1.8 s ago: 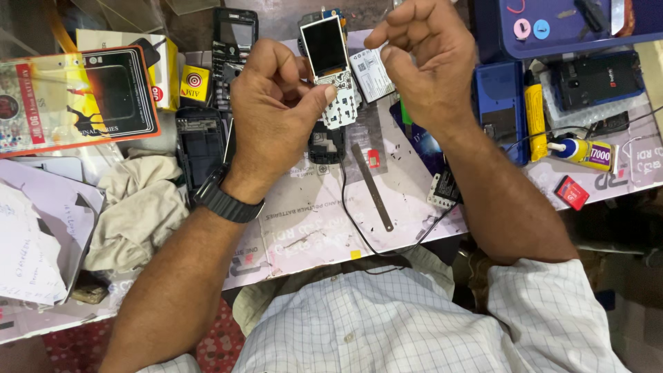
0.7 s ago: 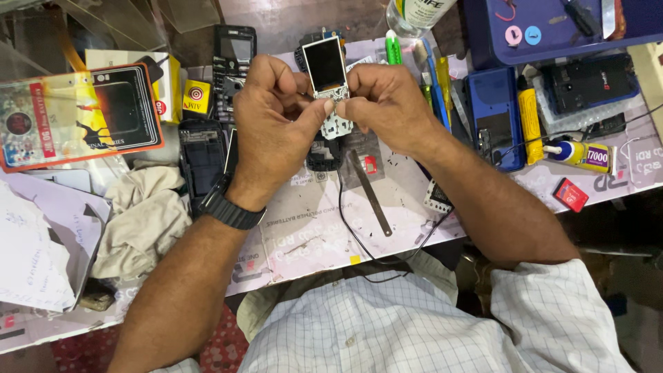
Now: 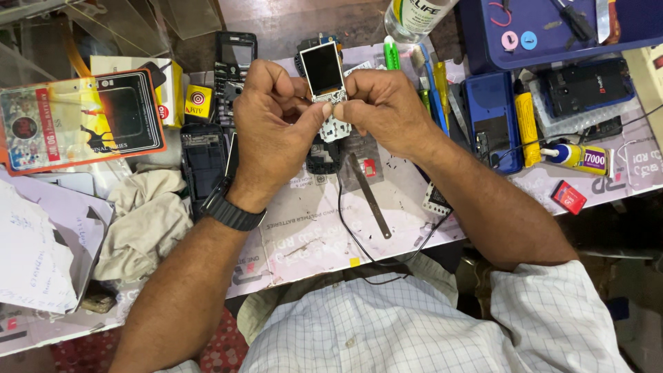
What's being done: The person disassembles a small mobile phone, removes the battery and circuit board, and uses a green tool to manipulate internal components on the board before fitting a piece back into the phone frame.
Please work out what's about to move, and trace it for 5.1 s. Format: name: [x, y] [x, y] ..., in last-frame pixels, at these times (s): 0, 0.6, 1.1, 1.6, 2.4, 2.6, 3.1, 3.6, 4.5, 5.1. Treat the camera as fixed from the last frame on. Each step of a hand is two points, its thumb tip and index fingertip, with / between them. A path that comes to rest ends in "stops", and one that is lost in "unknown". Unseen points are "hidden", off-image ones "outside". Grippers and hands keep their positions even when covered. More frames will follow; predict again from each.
phone circuit board with screen: [327, 89] [318, 91] [313, 94] [321, 94] [313, 88] stops
left hand: [326, 101]/[291, 91] [313, 115]/[281, 103] [313, 105]/[275, 91] [321, 104]/[284, 91] [312, 100]/[275, 93] stops
right hand: [335, 108]/[352, 117] [330, 114]/[350, 116] [321, 111]/[343, 119] [332, 112]/[345, 118] [324, 107]/[339, 116] stops

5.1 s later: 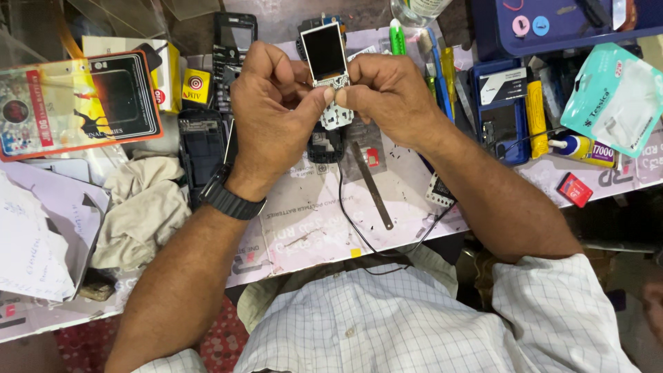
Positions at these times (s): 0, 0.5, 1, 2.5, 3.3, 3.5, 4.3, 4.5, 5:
phone circuit board with screen: [329, 75] [296, 50] [299, 52] [295, 55] [284, 53] [282, 54] [279, 48] stops
black charging cable: [373, 250] [388, 233] [390, 227] [389, 227] [392, 224] [395, 229] [395, 224] stops
left hand: [326, 86]/[291, 78] [302, 61]/[256, 73] [302, 63]/[256, 69] [303, 66]/[255, 72] [282, 63]/[247, 70] [277, 63]/[247, 69] [280, 59]/[242, 66] stops
right hand: [339, 94]/[353, 104] [335, 131]/[351, 102] [330, 112]/[340, 105] [331, 111]/[339, 108] [329, 122]/[335, 109] [331, 123]/[332, 109] [332, 110]/[335, 99] stops

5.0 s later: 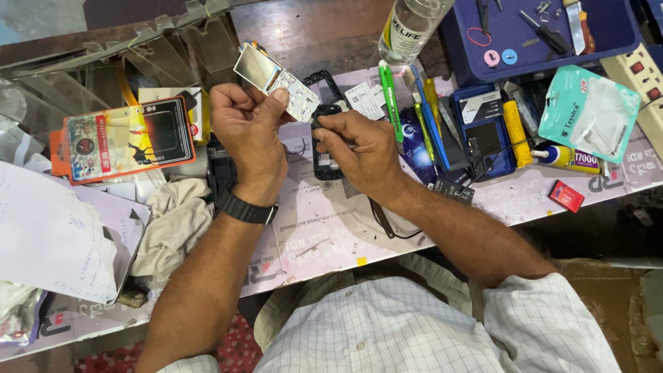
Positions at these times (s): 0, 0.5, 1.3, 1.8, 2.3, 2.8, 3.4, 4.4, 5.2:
phone circuit board with screen: [277, 82] [278, 83] [281, 87] [282, 86] [285, 86] [288, 86] [289, 84] [294, 85] [294, 88]
left hand: [279, 90]/[248, 96] [280, 94]/[248, 98] [286, 96]/[245, 90] [288, 97]/[247, 90] [290, 96]/[249, 89] [295, 94]/[251, 91] [295, 95]/[248, 78] [299, 98]/[254, 81] [298, 99]/[253, 82]
right hand: [320, 134]/[322, 123] [320, 134]/[322, 124] [319, 132]/[322, 123] [320, 134]/[323, 125] [316, 139]/[329, 125] [324, 140]/[329, 125] [315, 145]/[328, 124] [313, 145]/[327, 132] [315, 144]/[327, 137]

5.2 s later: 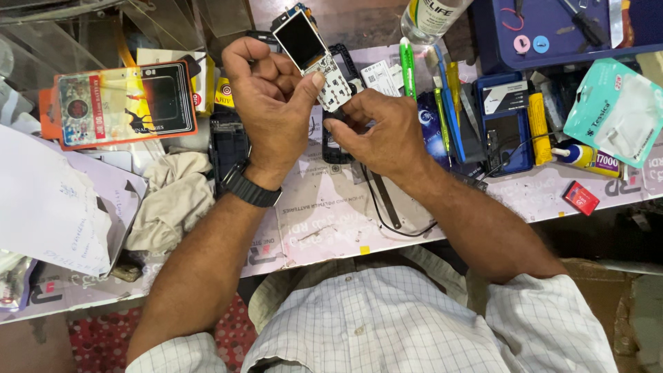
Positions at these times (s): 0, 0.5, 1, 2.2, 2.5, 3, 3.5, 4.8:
phone circuit board with screen: [314, 60] [309, 61] [311, 66] [307, 64] [324, 73] [330, 76] [331, 80] [335, 74]
left hand: [317, 74]/[269, 50] [316, 73]/[267, 54] [317, 77]/[270, 64] [313, 77]/[258, 45] [327, 86]/[274, 49] [336, 89]/[286, 50] [337, 91]/[290, 50] [347, 85]/[327, 79]
right hand: [330, 125]/[344, 117] [331, 116]/[345, 108] [339, 115]/[349, 114] [335, 120]/[346, 116] [360, 95]/[364, 89] [358, 99]/[349, 94] [362, 97]/[353, 92] [349, 102]/[347, 86]

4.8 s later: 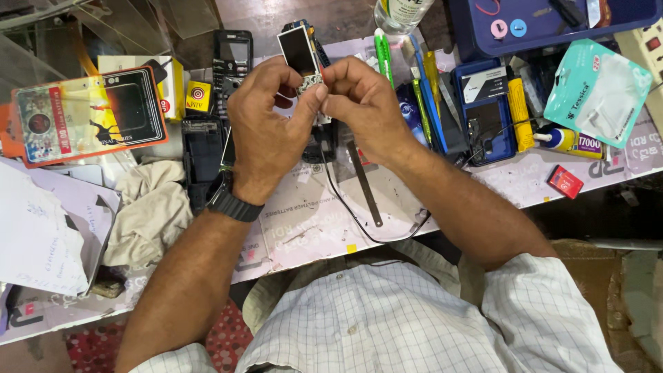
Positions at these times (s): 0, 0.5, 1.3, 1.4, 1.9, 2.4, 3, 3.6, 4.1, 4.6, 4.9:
phone circuit board with screen: [307, 75] [306, 79] [296, 82] [296, 81] [293, 83] [296, 82] [291, 91] [299, 95] [298, 97] stops
red phone battery: hidden [326, 88] [364, 88] [361, 88] [385, 98] [378, 141] stops
black battery with white label: [352, 82] [352, 82] [352, 82] [352, 82] [352, 82] [353, 97] [394, 69] [341, 94] [303, 89] stops
black charging cable: [369, 236] [358, 217] [355, 240] [354, 241] [354, 241] [354, 241] [354, 249] stops
left hand: [320, 86]/[298, 81] [315, 92]/[298, 77] [297, 87]/[289, 79] [295, 88]/[288, 79] [292, 87]/[289, 80] [296, 84]/[290, 81] [281, 84]/[290, 81] stops
right hand: [324, 102]/[321, 85] [344, 65]/[321, 70] [361, 65]/[364, 61] [358, 63]/[359, 59] [378, 71]/[380, 68] [364, 108]/[345, 63] [414, 46]/[404, 57] [357, 84]/[354, 61] [322, 82]/[321, 65] [322, 124]/[307, 78] [326, 118]/[315, 75]

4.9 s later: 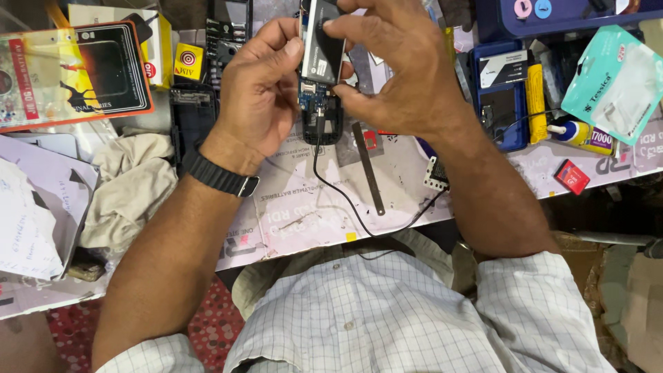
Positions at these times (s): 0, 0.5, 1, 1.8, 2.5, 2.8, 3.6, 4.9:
phone circuit board with screen: [310, 57] [317, 59] [315, 45] [324, 48] [335, 52] [331, 67] [325, 62] [322, 36]
black battery with white label: [324, 41] [392, 16] [397, 62] [399, 72] [376, 72] stops
green brush tool: [408, 72] [408, 72] [408, 72] [408, 72] [421, 58] [398, 42] [460, 84] [404, 91]
black charging cable: [366, 231] [374, 226] [376, 225] [376, 225] [376, 225] [371, 227] [368, 224] [387, 215]
left hand: [294, 38]/[315, 33] [295, 36]/[315, 29] [290, 26]/[314, 20] [297, 24]/[320, 18] [315, 31]/[327, 33] [308, 50]/[326, 40] [303, 53]/[320, 34] [312, 45]/[303, 25]
right hand: [344, 82]/[340, 29] [406, 59]/[435, 25] [393, 93]/[389, 25] [399, 98]/[388, 37] [429, 81]/[436, 54] [419, 77]/[424, 32] [411, 118]/[396, 113] [357, 96]/[358, 97]

